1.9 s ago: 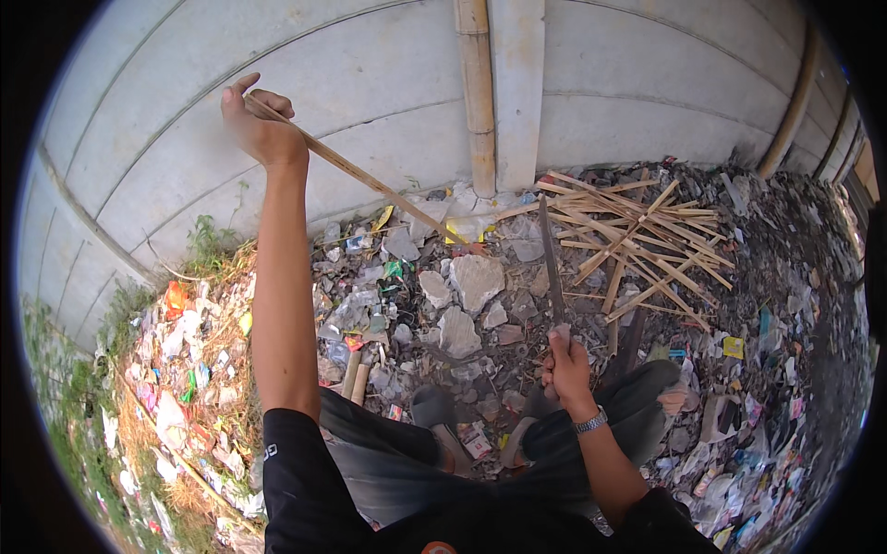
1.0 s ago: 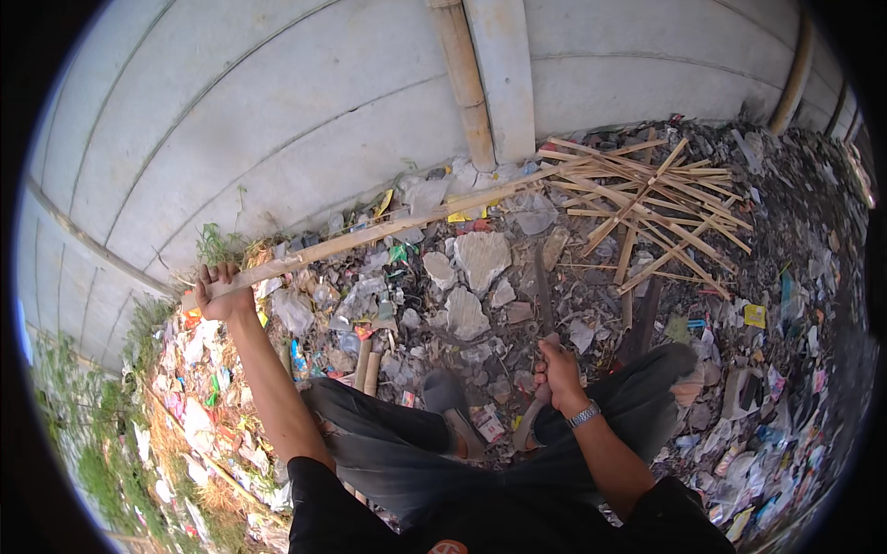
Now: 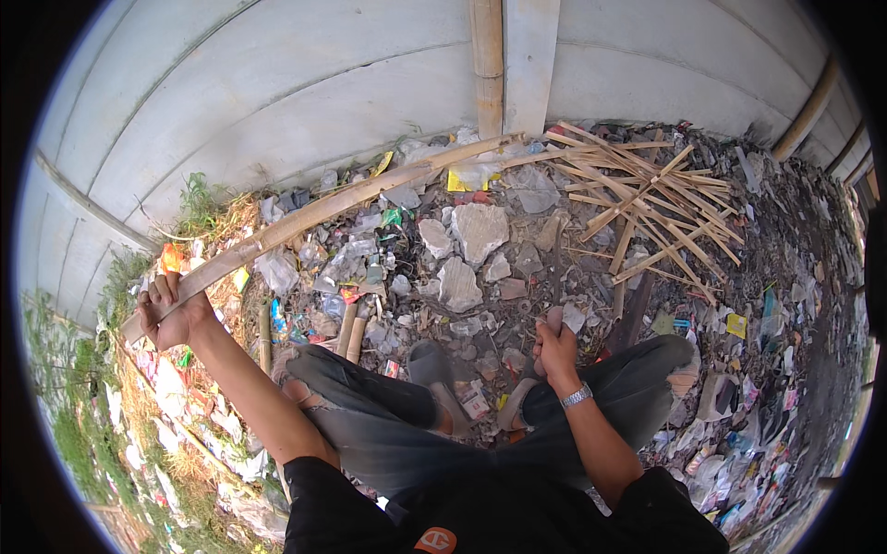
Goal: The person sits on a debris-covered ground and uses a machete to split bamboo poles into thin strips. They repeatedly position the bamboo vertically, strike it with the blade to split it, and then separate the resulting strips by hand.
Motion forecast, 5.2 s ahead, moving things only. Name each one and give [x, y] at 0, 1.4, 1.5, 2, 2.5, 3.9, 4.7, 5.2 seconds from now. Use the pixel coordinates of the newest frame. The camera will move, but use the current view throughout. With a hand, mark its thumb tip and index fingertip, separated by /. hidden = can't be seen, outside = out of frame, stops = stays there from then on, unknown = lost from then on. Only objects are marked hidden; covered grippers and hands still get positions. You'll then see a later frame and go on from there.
long flat bamboo slat: [319, 212] [420, 156] [415, 151] [397, 127] [407, 113] [371, 114] [355, 123] [354, 122]
machete: [556, 284] [469, 274] [477, 262] [503, 276] [465, 199] [528, 195] [472, 264] [470, 263]
left hand: [137, 311]/[142, 301] outside outside outside outside outside/[302, 6] outside/[281, 28] outside/[278, 27]
right hand: [539, 322]/[539, 328] [451, 351]/[455, 349] [459, 343]/[462, 342] [505, 325]/[504, 331] [492, 267]/[487, 279] [520, 276]/[518, 274] [516, 314]/[499, 325] [518, 313]/[493, 322]

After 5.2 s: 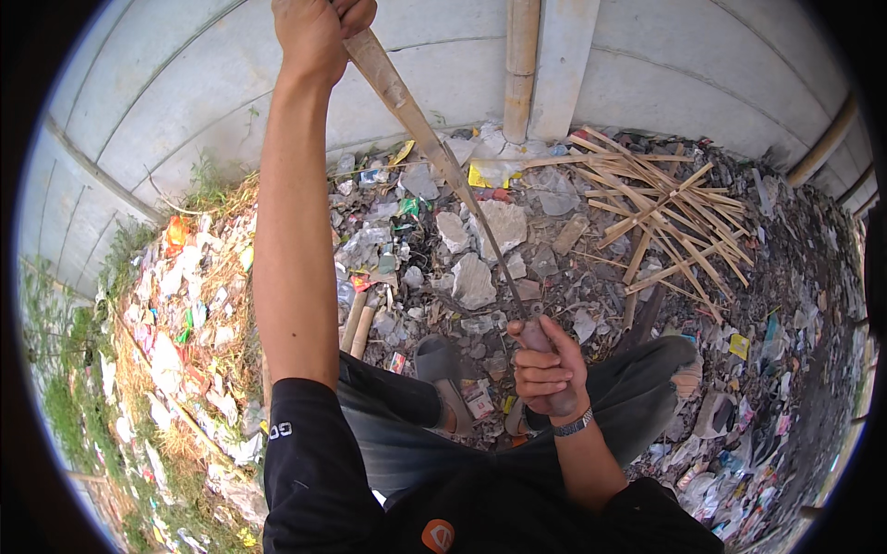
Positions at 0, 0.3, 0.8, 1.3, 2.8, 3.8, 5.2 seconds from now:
long flat bamboo slat: [402, 104] [400, 105] [397, 106] [400, 107] [406, 111] [354, 128] [338, 135]
machete: [500, 263] [499, 261] [494, 262] [476, 253] [452, 218] [444, 205] [455, 219]
left hand: outside outside outside outside/[308, 8] outside/[336, 7] [171, 53]/[269, 61] [160, 77]/[261, 80]
right hand: [544, 318]/[520, 326] [543, 319]/[519, 326] [540, 319]/[518, 327] [510, 312]/[495, 338] [468, 247]/[449, 280] [467, 242]/[457, 276] [471, 241]/[460, 271]

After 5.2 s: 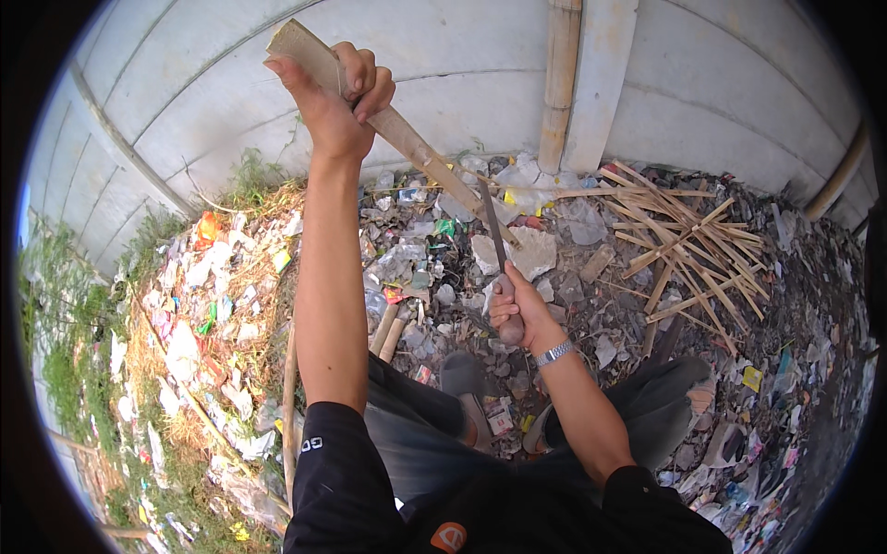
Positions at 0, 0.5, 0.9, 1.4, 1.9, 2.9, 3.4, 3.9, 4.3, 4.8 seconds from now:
long flat bamboo slat: [416, 150] [422, 135] [389, 164] [413, 157] [491, 117] [553, 97] [442, 115] [377, 182] [454, 148] [489, 158]
machete: [496, 240] [468, 193] [491, 200] [504, 190] [541, 184] [728, 161] [787, 161] [628, 256] [601, 261] [569, 268]
left hand: [256, 65]/[346, 90] [284, 53]/[380, 65] [410, 166]/[394, 154] [483, 212]/[476, 209] [516, 204]/[508, 203] [543, 179]/[533, 182] [484, 174]/[474, 181] [370, 161]/[393, 146] [429, 120]/[465, 137] [409, 8]/[436, 13]
right hand: [510, 261]/[498, 288] [499, 215]/[493, 252] [522, 226]/[512, 261] [539, 229]/[528, 270] [566, 196]/[553, 237] unknown

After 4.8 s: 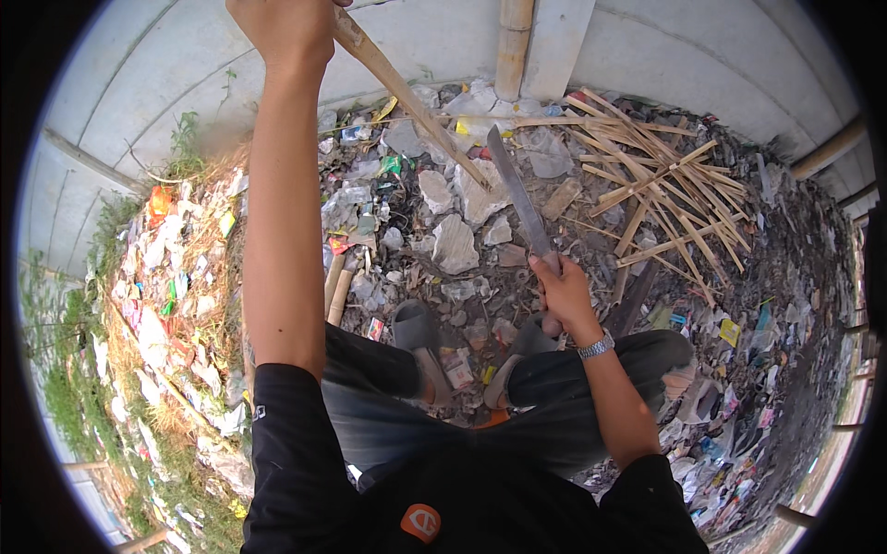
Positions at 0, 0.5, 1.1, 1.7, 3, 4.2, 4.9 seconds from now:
long flat bamboo slat: [395, 86] [396, 67] [428, 59] [384, 63] [364, 46] [390, 39] [429, 29]
machete: [525, 211] [514, 215] [569, 102] [496, 206] [505, 217] [543, 178] [503, 234]
right hand: [535, 258]/[539, 271] [525, 265]/[533, 277] [562, 193]/[598, 148] [492, 258]/[510, 225] [507, 262]/[515, 238] [513, 236]/[524, 233] [503, 260]/[514, 261]

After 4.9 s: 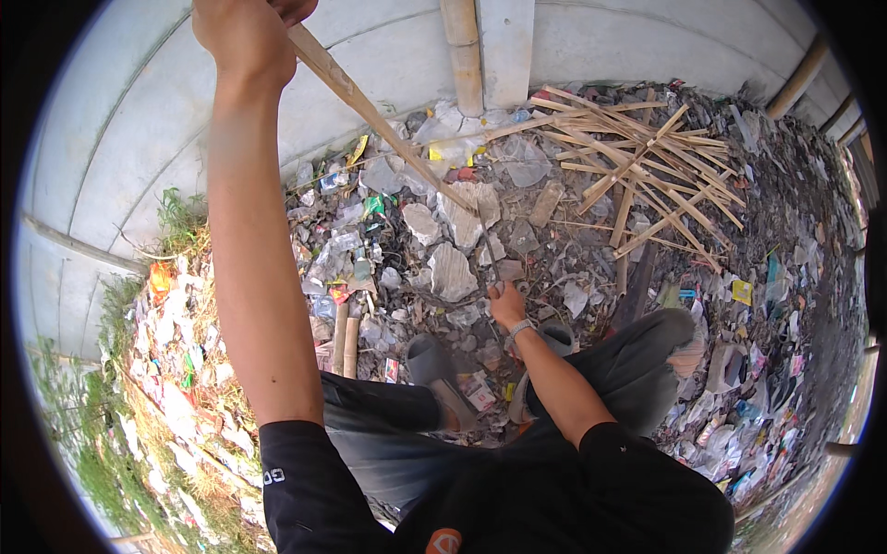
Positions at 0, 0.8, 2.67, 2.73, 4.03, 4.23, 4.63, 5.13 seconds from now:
long flat bamboo slat: [352, 94] [326, 118] [358, 111] [353, 115] [325, 123] [334, 115] [321, 101] [374, 92]
machete: [491, 253] [503, 239] [473, 212] [467, 197] [495, 170] [496, 208] [519, 213] [575, 120]
right hand: [496, 279]/[508, 278] [504, 269]/[515, 270] [478, 274]/[487, 277] [470, 254]/[480, 256] [481, 239]/[493, 238] [486, 270]/[499, 266] [504, 259]/[515, 260] [484, 245]/[502, 231]

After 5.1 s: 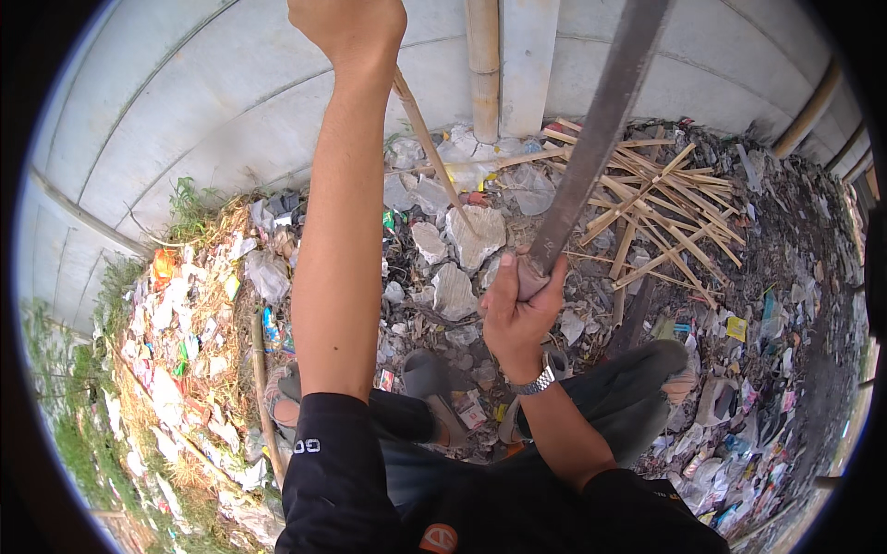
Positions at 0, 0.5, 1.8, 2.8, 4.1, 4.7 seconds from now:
long flat bamboo slat: [412, 108] [388, 111] [388, 138] [433, 120] [419, 104] [386, 117]
machete: [589, 152] [651, 122] [599, 141] [715, 185] [472, 253] [452, 257]
left hand: outside outside [268, 114]/[321, 115] outside outside outside
right hand: [496, 262]/[513, 250] [559, 197]/[569, 192] [562, 222]/[570, 216] [661, 250]/[619, 213] [485, 285]/[484, 292] [453, 306]/[467, 302]

